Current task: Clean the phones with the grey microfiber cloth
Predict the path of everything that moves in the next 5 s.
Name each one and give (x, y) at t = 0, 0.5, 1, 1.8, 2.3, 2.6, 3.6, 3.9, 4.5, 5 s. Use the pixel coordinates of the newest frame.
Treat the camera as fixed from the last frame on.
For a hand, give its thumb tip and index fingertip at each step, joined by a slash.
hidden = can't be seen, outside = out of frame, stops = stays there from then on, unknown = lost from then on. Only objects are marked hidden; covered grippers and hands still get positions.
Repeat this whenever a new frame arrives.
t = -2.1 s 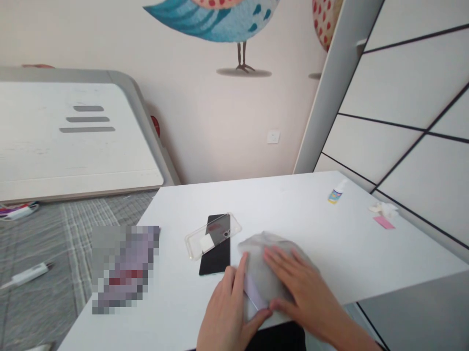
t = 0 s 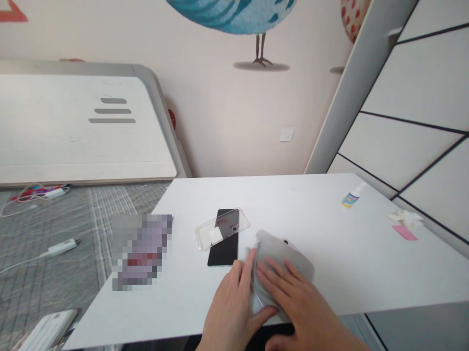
grey microfiber cloth: (281, 268) (292, 254) (289, 247) (285, 257) (272, 278) (277, 271) (283, 269) (273, 273) (274, 280) (301, 270)
lavender smartphone: (271, 271) (272, 277) (272, 274) (272, 280) (286, 260) (276, 276) (266, 286) (288, 257) (288, 259) (270, 284)
left hand: (263, 308)/(253, 252) (265, 308)/(253, 251) (265, 308)/(253, 252) (263, 311)/(254, 252) (262, 312)/(254, 253) (264, 309)/(253, 252) (266, 311)/(254, 252) (263, 309)/(253, 252) (263, 311)/(253, 253) (261, 307)/(258, 263)
right hand: (271, 319)/(265, 258) (274, 316)/(270, 257) (272, 308)/(268, 258) (276, 318)/(269, 262) (274, 347)/(262, 270) (274, 322)/(267, 265) (274, 320)/(269, 262) (267, 333)/(262, 264) (277, 329)/(270, 270) (284, 336)/(287, 275)

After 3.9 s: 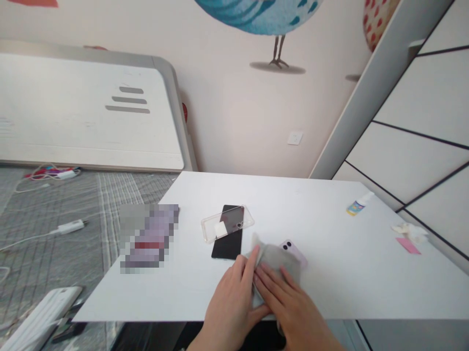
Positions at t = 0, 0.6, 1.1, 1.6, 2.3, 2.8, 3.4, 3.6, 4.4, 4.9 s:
grey microfiber cloth: (274, 270) (275, 278) (303, 270) (276, 283) (290, 278) (271, 287) (285, 274) (278, 271) (291, 282) (305, 273)
lavender smartphone: (289, 256) (290, 259) (270, 281) (291, 258) (274, 314) (280, 287) (264, 292) (261, 291) (273, 285) (285, 292)
left hand: (261, 304)/(256, 249) (262, 306)/(255, 249) (260, 302)/(260, 260) (254, 302)/(254, 248) (276, 337)/(267, 296) (253, 298)/(260, 288) (269, 311)/(256, 270) (270, 312)/(254, 273) (270, 298)/(284, 259) (283, 264)/(286, 254)
right hand: (265, 327)/(264, 261) (274, 324)/(272, 267) (281, 332)/(289, 274) (271, 335)/(264, 274) (286, 321)/(276, 291) outside/(269, 291) (262, 345)/(273, 271) (269, 335)/(274, 269) (289, 349)/(291, 269) (291, 288)/(288, 258)

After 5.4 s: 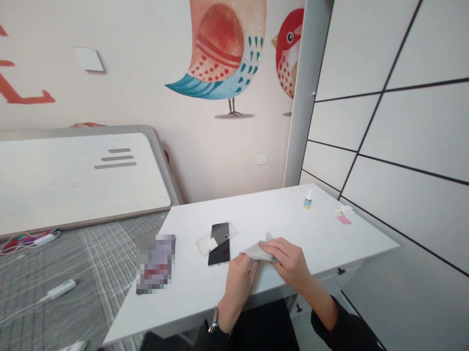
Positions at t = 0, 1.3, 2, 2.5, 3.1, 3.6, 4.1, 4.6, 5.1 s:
grey microfiber cloth: (259, 251) (252, 267) (264, 263) (257, 251) (294, 227) stops
lavender smartphone: (256, 259) (239, 283) (242, 283) (242, 272) (247, 263) (254, 271) (274, 239) (251, 264) (251, 273)
clear phone case: (217, 238) (217, 238) (217, 238) (217, 238) (217, 238) (218, 238) (257, 271) (256, 281) (256, 279)
left hand: (257, 258)/(259, 260) (252, 302)/(249, 282) (244, 310)/(236, 276) (238, 274)/(239, 262) (236, 273)/(238, 261) (212, 250)/(206, 232) (244, 291)/(238, 252) (249, 299)/(229, 250) (248, 296)/(237, 255)
right hand: (270, 256)/(258, 250) (257, 277)/(245, 260) (267, 273)/(259, 256) (254, 271)/(252, 248) (269, 251)/(263, 234) (259, 293)/(253, 261) (289, 245)/(268, 235) (257, 284)/(252, 257) (255, 292)/(251, 263)

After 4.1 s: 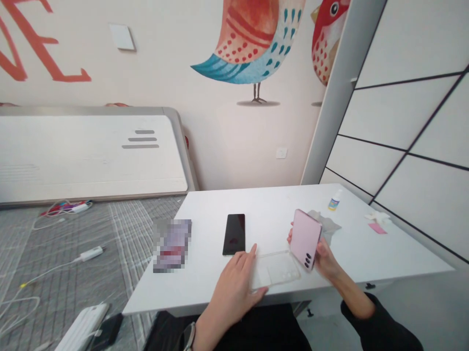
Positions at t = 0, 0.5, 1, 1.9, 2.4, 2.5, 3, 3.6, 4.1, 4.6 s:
lavender smartphone: (305, 239) (275, 261) (272, 271) (269, 262) (271, 254) (274, 250) (262, 238) (228, 224) (227, 237) (227, 237)
black smartphone: (234, 234) (234, 234) (234, 234) (234, 234) (234, 234) (234, 234) (226, 230) (242, 230) (252, 236) (247, 231)
clear phone case: (274, 268) (273, 278) (272, 275) (269, 263) (271, 255) (274, 251) (261, 240) hidden hidden hidden
left hand: (259, 286)/(256, 245) (264, 295)/(247, 242) (264, 293)/(254, 248) (255, 278)/(247, 254) (253, 261)/(251, 259) (250, 255)/(247, 248) (224, 244)/(217, 221) (242, 242)/(232, 221) (254, 255)/(244, 232) (277, 246)/(278, 226)
right hand: (318, 247)/(289, 232) (277, 283)/(270, 253) (273, 291)/(269, 259) (281, 270)/(280, 245) (285, 245)/(281, 236) (285, 235)/(282, 227) (261, 224)/(262, 218) (238, 221)/(238, 214) (247, 218)/(249, 212) (300, 225)/(303, 218)

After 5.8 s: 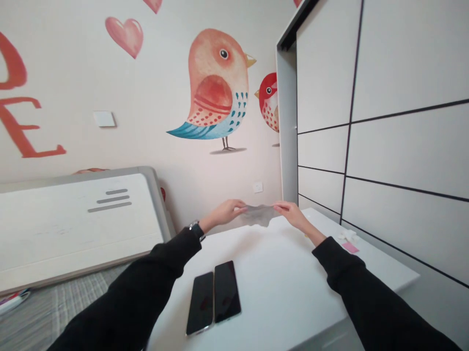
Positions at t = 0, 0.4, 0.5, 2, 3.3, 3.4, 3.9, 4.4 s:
grey microfiber cloth: (258, 214) (271, 282) (273, 282) (269, 283) stops
small white spray bottle: (308, 227) (308, 227) (308, 227) (276, 264) (288, 260) stops
left hand: (251, 214)/(249, 213) (271, 335)/(271, 306) (269, 315)/(269, 288) (258, 301)/(256, 268) stops
right hand: (273, 209)/(271, 204) (299, 285)/(298, 283) (305, 248)/(305, 244) (271, 271)/(264, 263) (273, 263)/(271, 257) (274, 264)/(272, 257) (275, 265)/(274, 256) (278, 263)/(276, 254)

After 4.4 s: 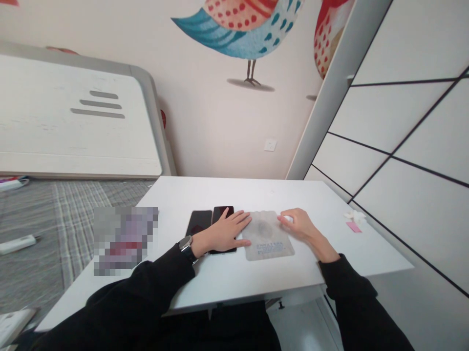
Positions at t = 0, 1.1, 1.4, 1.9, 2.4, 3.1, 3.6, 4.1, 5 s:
grey microfiber cloth: (267, 235) (267, 235) (267, 235) (272, 224) (255, 249) (247, 261) (258, 241) (248, 254) (256, 252)
black smartphone: (224, 226) (224, 226) (224, 226) (229, 237) (247, 262) (259, 251) (245, 261) (257, 252) (239, 263)
small white spray bottle: (287, 219) (309, 196) stops
left hand: (252, 244)/(255, 220) (264, 259)/(267, 230) (238, 268)/(237, 236) (238, 287)/(241, 256) (240, 293)/(236, 258) (234, 283)/(230, 247) (236, 283)/(229, 244) (233, 278)/(225, 239) (237, 281)/(226, 240)
right hand: (276, 220)/(276, 212) (304, 194)/(308, 191) (291, 210)/(294, 202) (283, 206)/(282, 206) (247, 279)/(247, 246) (238, 302)/(237, 257) (237, 277)/(241, 244) (231, 287)/(234, 249) (252, 281)/(248, 254)

